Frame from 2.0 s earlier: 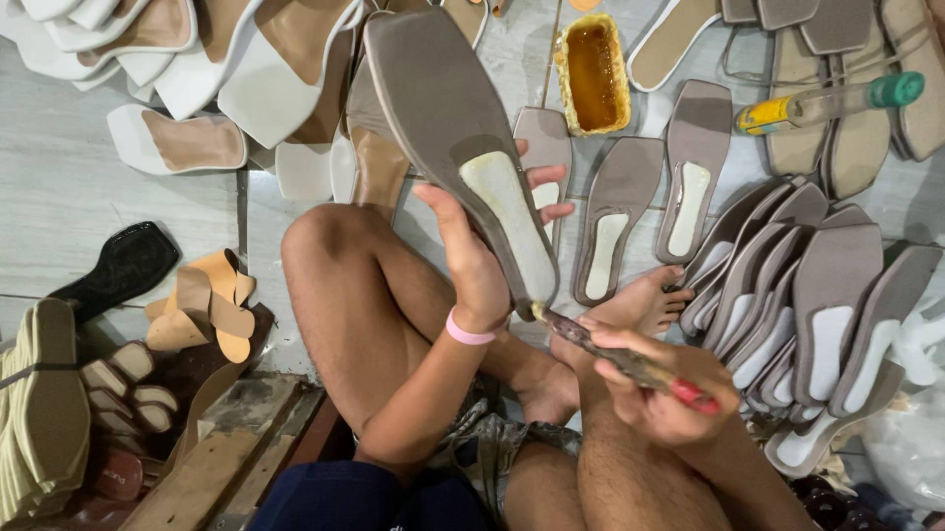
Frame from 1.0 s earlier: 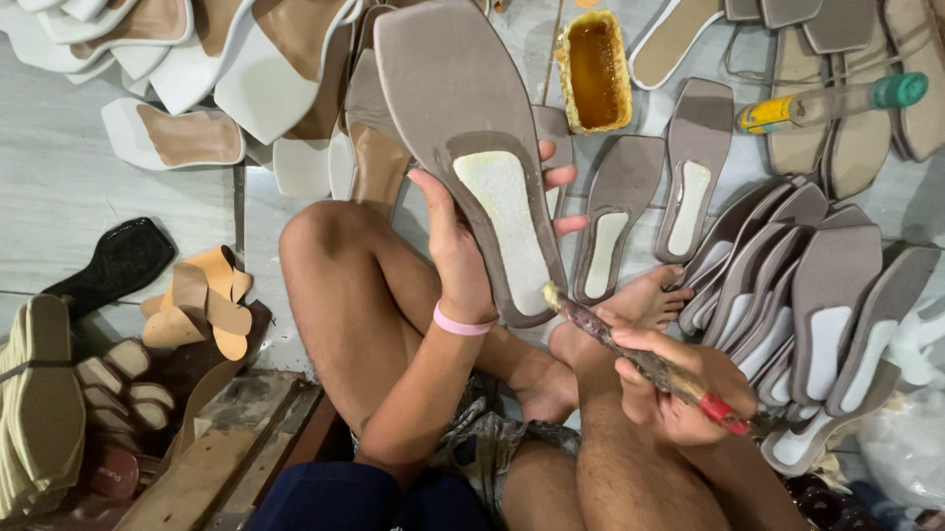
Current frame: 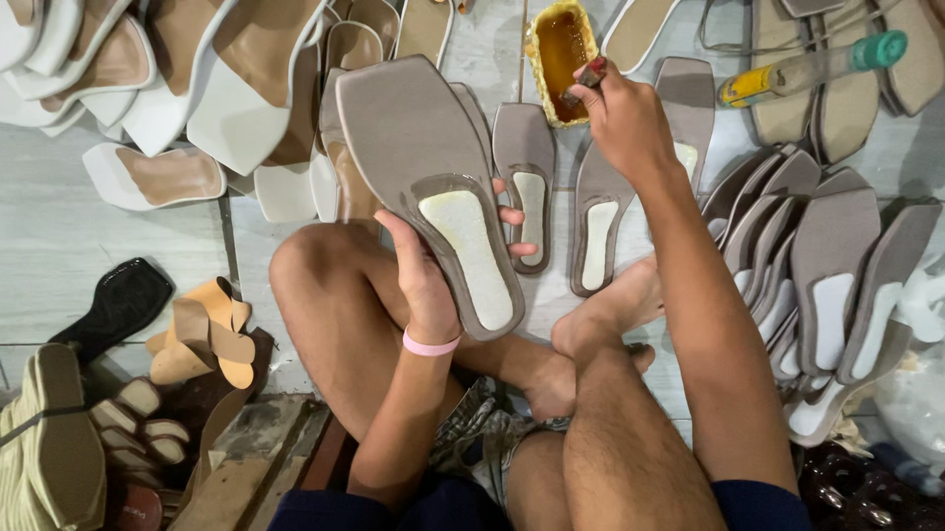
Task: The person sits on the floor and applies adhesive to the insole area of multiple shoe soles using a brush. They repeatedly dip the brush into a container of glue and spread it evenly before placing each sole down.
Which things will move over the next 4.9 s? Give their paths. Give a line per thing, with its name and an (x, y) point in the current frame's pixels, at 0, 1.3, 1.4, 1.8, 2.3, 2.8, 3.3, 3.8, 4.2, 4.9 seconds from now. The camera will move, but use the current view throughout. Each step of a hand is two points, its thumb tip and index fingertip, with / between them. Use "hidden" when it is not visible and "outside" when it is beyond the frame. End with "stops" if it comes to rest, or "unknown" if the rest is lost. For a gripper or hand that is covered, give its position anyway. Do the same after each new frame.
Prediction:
glue brush with red-tipped handle: (586, 80) (678, 271) (635, 307) (589, 313) (610, 352) (651, 355) (596, 318) (622, 357) (642, 351) (640, 341)
taupe sole with white insert: (431, 195) (420, 174) (419, 174) (415, 172) (382, 181) (407, 164) (419, 166) (396, 166) (414, 156) (403, 160)
left hand: (373, 215)/(484, 178) (394, 218)/(430, 157) (398, 220)/(427, 158) (399, 236)/(426, 160) (336, 234)/(416, 145) (345, 207)/(443, 135) (378, 234)/(484, 147) (345, 219)/(434, 143) (347, 194)/(448, 133) (336, 197)/(440, 128)
right hand: (560, 70)/(570, 58) (654, 275)/(667, 246) (608, 307)/(617, 282) (562, 305)/(570, 277) (584, 347)/(596, 317) (644, 366)/(628, 324) (566, 319)/(588, 288) (598, 354)/(609, 322) (610, 351)/(623, 321) (610, 342)/(618, 311)

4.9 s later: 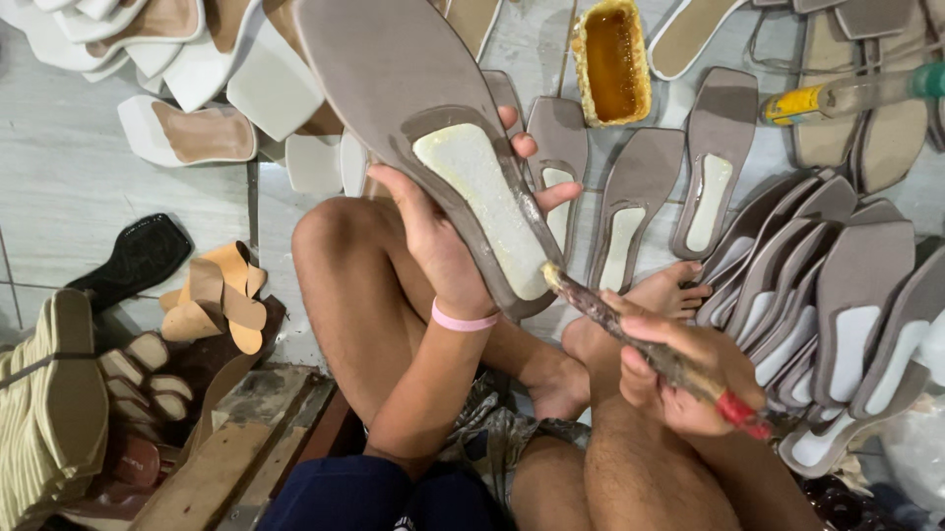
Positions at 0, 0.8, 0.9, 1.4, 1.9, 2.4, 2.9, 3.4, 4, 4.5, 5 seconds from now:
glue brush with red-tipped handle: (656, 351) (661, 362) (673, 353) (646, 392) (684, 389) (653, 411) (739, 379) (700, 300) (702, 295) (760, 308) (681, 292)
taupe sole with white insert: (440, 140) (493, 169) (503, 171) (466, 151) (487, 151) (515, 152) (568, 176) (602, 207) (599, 212) (593, 205) (598, 215)
left hand: (368, 170)/(481, 112) (450, 259)/(539, 156) (458, 264)/(548, 160) (410, 199)/(533, 146) (420, 161)/(535, 137) (444, 154)/(560, 146) (487, 181)/(613, 176) (525, 208)/(623, 201) (523, 198)/(625, 193) (514, 196)/(629, 202) (523, 202)/(623, 204)
right hand: (624, 349)/(637, 318) (608, 340)/(634, 308) (625, 335)/(657, 305) (615, 395)/(628, 359) (655, 396)/(647, 366) (622, 414)/(633, 376) (682, 372)/(692, 341) (659, 288)/(673, 254) (668, 293)/(688, 255) (706, 294)/(722, 255) (643, 292)/(651, 268)

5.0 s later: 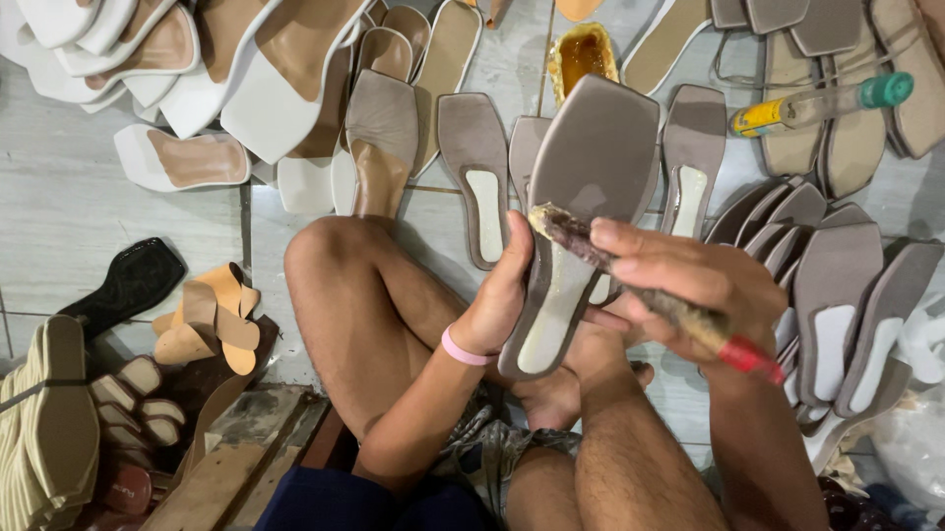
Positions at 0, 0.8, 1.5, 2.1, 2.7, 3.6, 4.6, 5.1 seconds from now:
glue brush with red-tipped handle: (657, 292) (590, 362) (584, 334) (605, 362) (577, 347) (602, 410) (583, 401) (663, 394)
taupe sole with white insert: (579, 224) (547, 198) (527, 186) (536, 189) (528, 193) (524, 179) (529, 195) (525, 190)
left hand: (507, 214)/(603, 213) (477, 196)/(579, 193) (457, 186)/(567, 187) (467, 188)/(573, 187) (463, 182)/(574, 193) (460, 179)/(565, 182) stops
right hand: (622, 294)/(628, 270) (573, 343)/(588, 323) (563, 319)/(576, 294) (592, 364)/(585, 334) (561, 341)/(576, 314) (581, 415)/(581, 381) (568, 403)/(574, 370) (638, 401)/(646, 363)

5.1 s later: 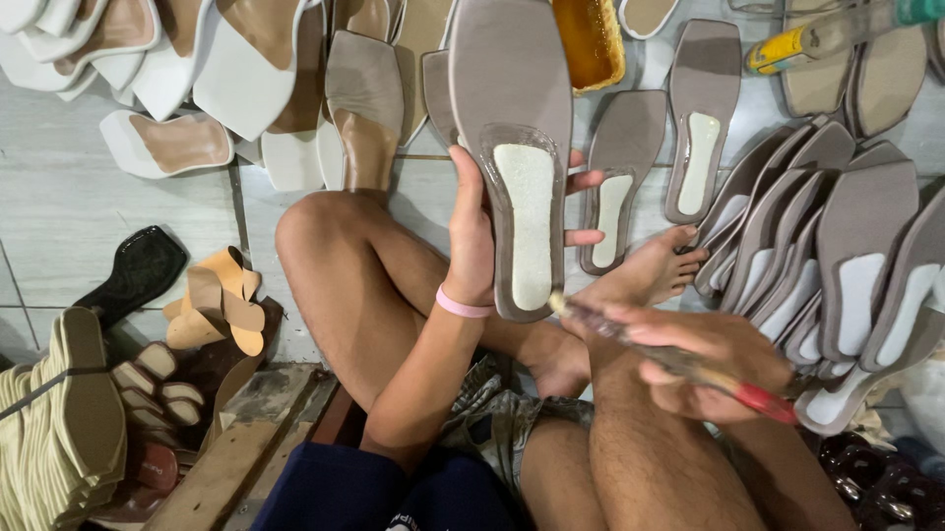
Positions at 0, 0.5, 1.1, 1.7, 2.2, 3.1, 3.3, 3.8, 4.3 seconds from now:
glue brush with red-tipped handle: (672, 357) (632, 359) (664, 229) (676, 227) (675, 220) (678, 224) (675, 224) (823, 286) (927, 313)
taupe sole with white insert: (517, 150) (516, 168) (520, 211) (393, 187) (511, 200) (414, 156) (420, 151) (426, 140) (426, 140)
left hand: (445, 151)/(562, 140) (445, 176)/(567, 159) (477, 175)/(540, 192) (367, 169)/(375, 135) (514, 155)/(500, 128) (431, 83)/(364, 81) (405, 89)/(362, 78) (422, 133)/(397, 102) (459, 144)/(452, 120)
right hand: (646, 365)/(653, 326) (623, 377)/(606, 330) (691, 212)/(666, 214) (706, 216)/(681, 202) (719, 201)/(688, 193) (719, 204)/(687, 190) (717, 206)/(685, 191) (827, 268)/(810, 274) (837, 307)/(891, 328)

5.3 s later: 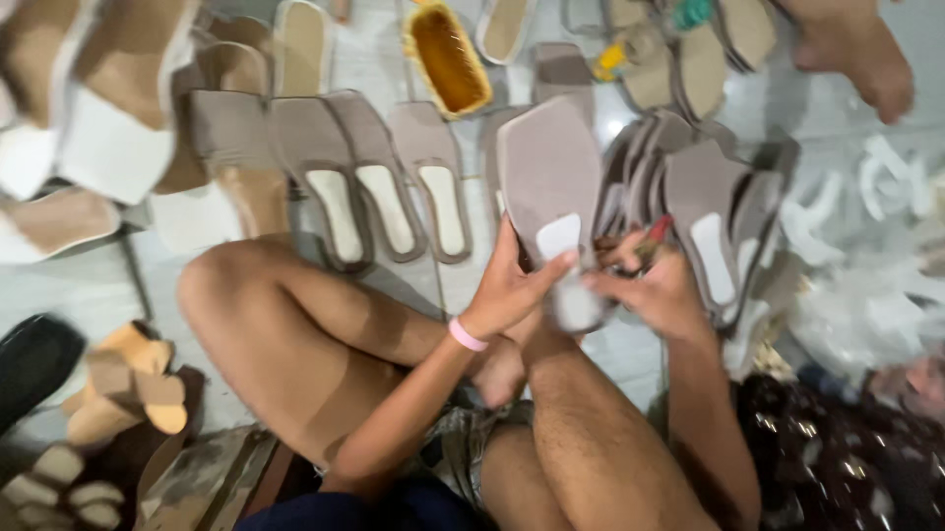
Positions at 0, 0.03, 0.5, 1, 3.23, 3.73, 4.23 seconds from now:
glue brush with red-tipped handle: (638, 248) (622, 248) (582, 127) (599, 77) hidden hidden (519, 227)
taupe sole with white insert: (554, 211) (553, 207) (407, 225) (450, 204) (393, 191) (391, 189) (372, 185)
left hand: (560, 252)/(534, 195) (559, 245)/(527, 188) (415, 251)/(388, 212) (458, 245)/(435, 199) (344, 225)/(389, 190) (342, 222)/(385, 184) (353, 230)/(359, 184)
right hand: (595, 280)/(639, 274) (578, 283)/(621, 275) (576, 123)/(571, 128) (581, 77)/(570, 74) (600, 32)/(599, 48) (647, 82)/(641, 93) (491, 236)/(498, 216)

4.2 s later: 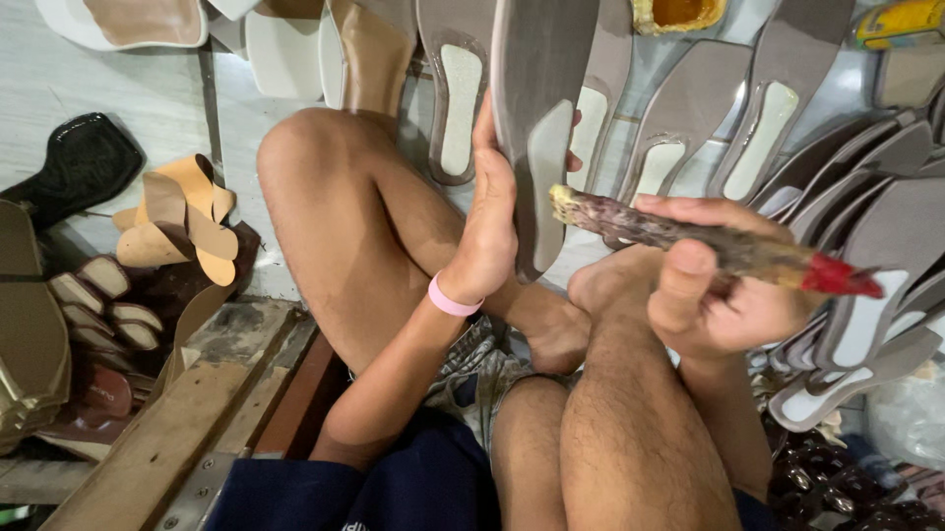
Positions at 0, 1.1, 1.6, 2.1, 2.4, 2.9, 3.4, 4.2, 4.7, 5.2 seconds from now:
glue brush with red-tipped handle: (716, 243) (812, 212) (770, 209) (802, 182) (748, 191) (725, 270) (791, 185) (692, 335) (790, 216) (743, 246)
taupe sole with white insert: (540, 111) (621, 137) (636, 143) (591, 136) (550, 115) (548, 110) (561, 117) (554, 109) (571, 120) (572, 118)
left hand: (485, 156)/(501, 89) (515, 180)/(576, 130) (530, 187)/(596, 131) (495, 162)/(558, 117) (461, 140)/(524, 83) (452, 126)/(581, 108) (466, 130)/(607, 126) (457, 117)/(593, 115) (515, 166)/(558, 104) (530, 180)/(559, 107)
right hand: (679, 244)/(683, 211) (781, 207)/(775, 161) (694, 223)/(683, 173) (778, 202)/(773, 157) (735, 198)/(748, 164) (710, 271)/(711, 239) (763, 186)/(761, 146) (662, 337)/(679, 311) (767, 214)/(788, 170) (710, 246)/(732, 201)

